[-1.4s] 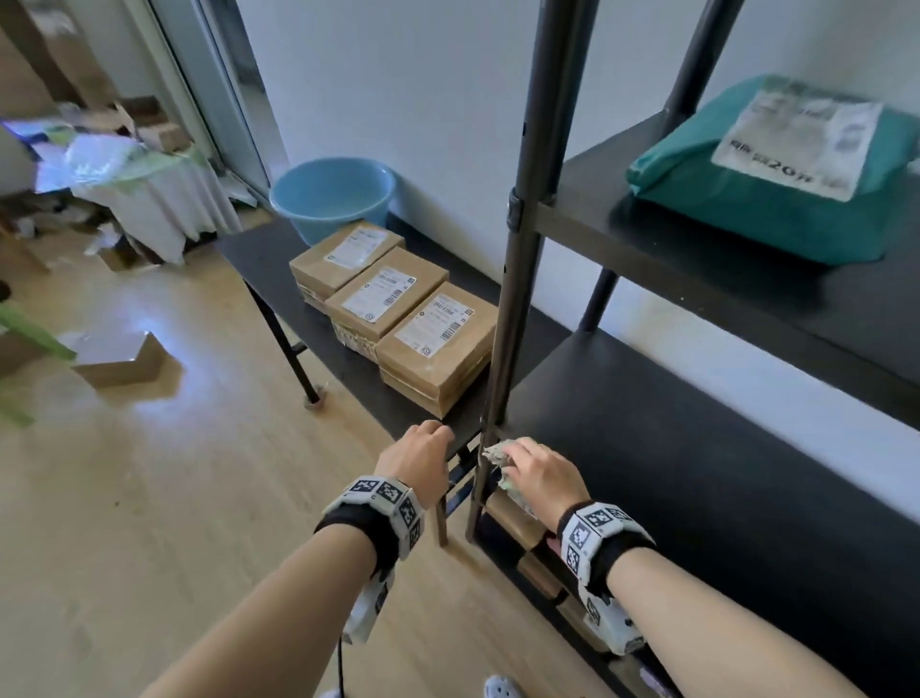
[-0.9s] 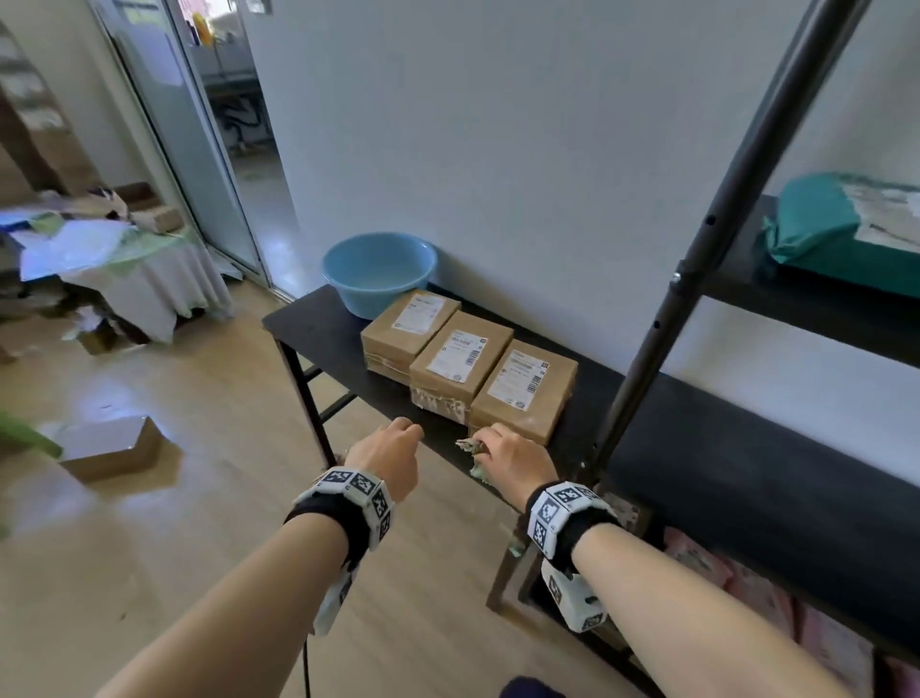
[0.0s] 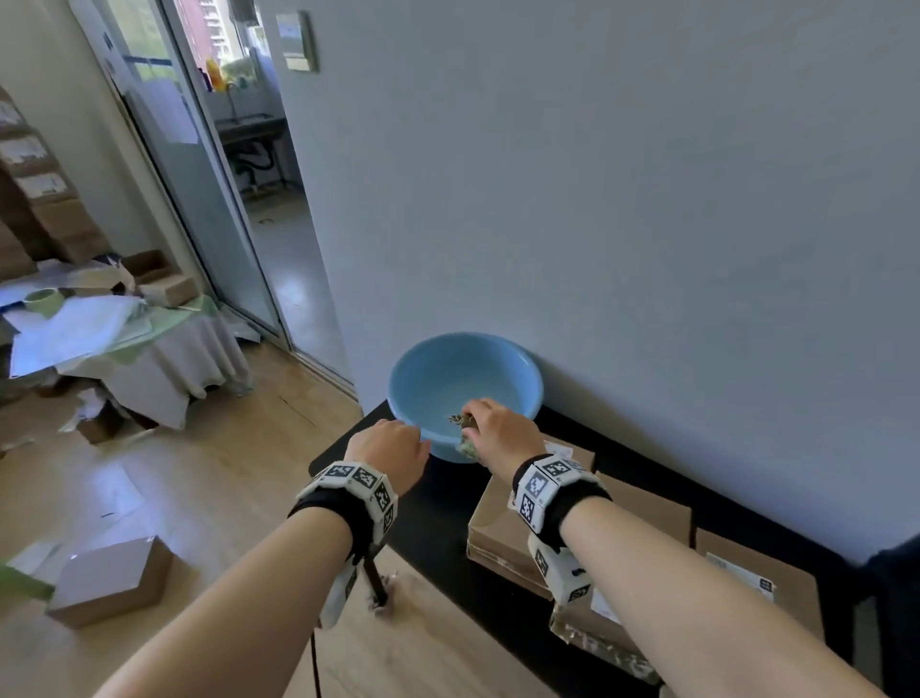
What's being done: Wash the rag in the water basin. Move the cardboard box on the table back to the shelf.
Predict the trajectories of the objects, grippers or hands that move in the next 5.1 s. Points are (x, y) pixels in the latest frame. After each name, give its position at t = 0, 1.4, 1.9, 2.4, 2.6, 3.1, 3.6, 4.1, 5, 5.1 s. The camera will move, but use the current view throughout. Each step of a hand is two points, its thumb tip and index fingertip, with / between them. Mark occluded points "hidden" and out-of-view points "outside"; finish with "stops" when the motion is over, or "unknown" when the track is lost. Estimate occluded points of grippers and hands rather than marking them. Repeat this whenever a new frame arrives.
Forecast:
small greenish rag: (464, 430) (453, 406) (453, 406) (453, 406) (453, 406) (453, 406) (453, 406) hidden hidden hidden
cardboard box with yellow-marked label: (510, 518) (510, 518) (510, 518) (528, 496) (522, 504) (511, 546) outside outside outside outside
left hand: (428, 430)/(414, 445) (449, 395)/(451, 397) (476, 502)/(484, 477) (479, 517)/(488, 484) (466, 516)/(485, 478) (442, 560)/(467, 509) outside outside outside outside
right hand: (465, 425)/(466, 414) (486, 418)/(492, 411) (524, 534)/(552, 499) (531, 533)/(569, 508) (515, 545)/(538, 524) (500, 620)/(559, 577) outside outside outside outside

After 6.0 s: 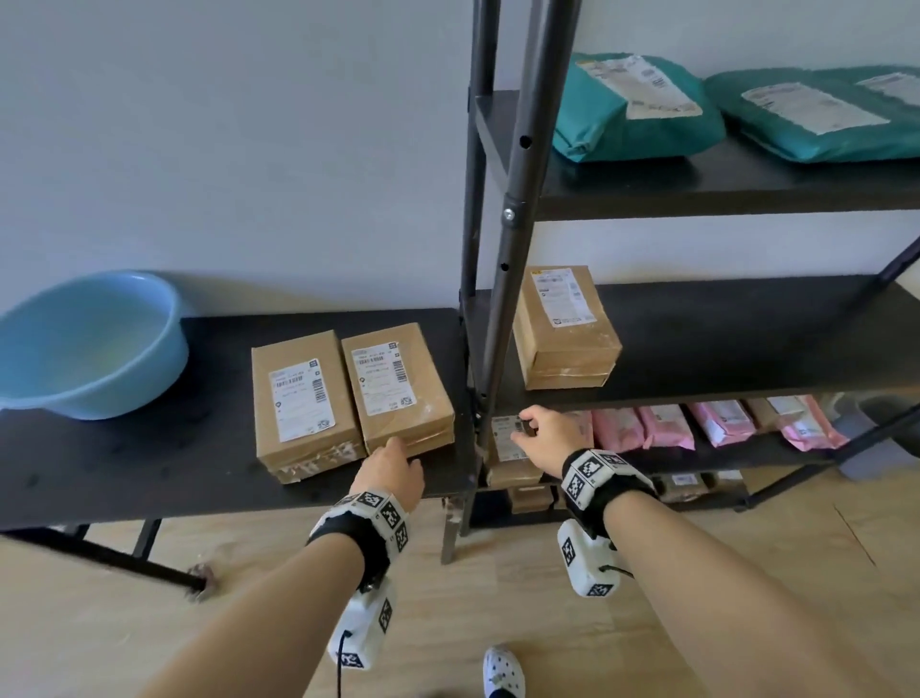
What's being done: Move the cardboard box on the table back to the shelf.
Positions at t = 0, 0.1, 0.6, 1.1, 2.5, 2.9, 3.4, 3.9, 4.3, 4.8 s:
cardboard box with white label: (397, 386) (397, 386) (395, 382) (416, 458) (671, 315) stops
cardboard box with crinkled tape: (305, 403) (305, 403) (305, 403) (305, 403) (305, 403) (305, 403) (305, 403) (305, 403) (306, 400) (363, 469)
left hand: (415, 453)/(401, 451) (387, 458)/(375, 458) (371, 442)/(365, 437) (381, 512)/(374, 492) (664, 358)/(646, 331) (663, 368)/(643, 341) (575, 461)/(560, 447) (295, 495)/(294, 492) (261, 437)/(259, 433) (316, 522)/(312, 478)
right hand: (512, 431)/(518, 414) (480, 430)/(487, 413) (434, 409)/(442, 399) (463, 506)/(466, 462) (728, 342)/(722, 315) (721, 340)/(722, 331) (669, 439)/(661, 429) (398, 458)/(404, 444) (345, 413)/(361, 394) (403, 500)/(408, 464)

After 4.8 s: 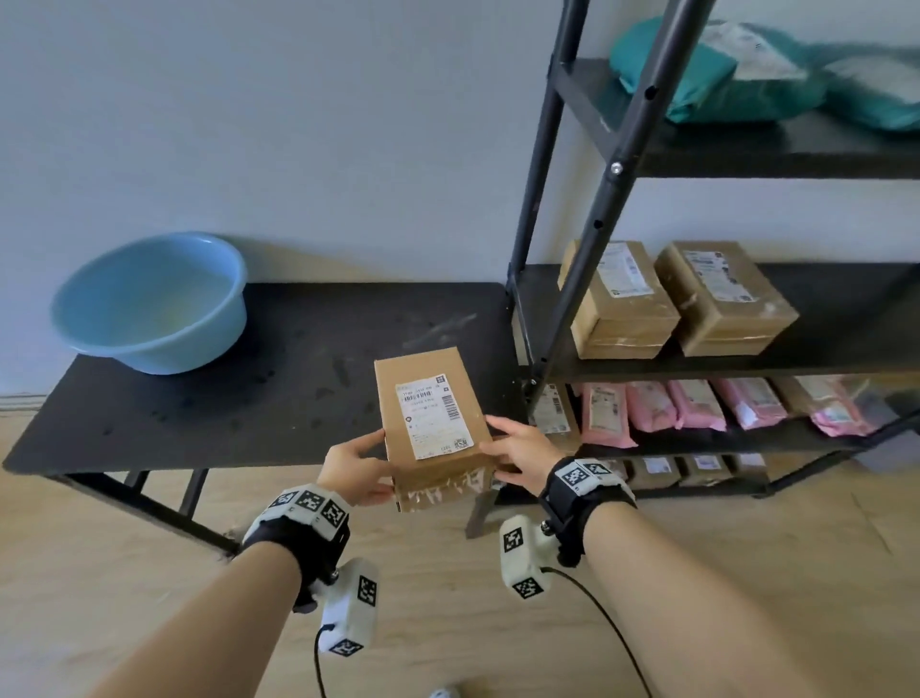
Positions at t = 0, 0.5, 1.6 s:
cardboard box with crinkled tape: (434, 425) (673, 456) (799, 303)
left hand: (402, 467)/(391, 428) (666, 486)/(647, 441) (833, 324)/(802, 301)
right hand: (481, 452)/(480, 421) (758, 507)/(749, 474) (894, 316)/(880, 296)

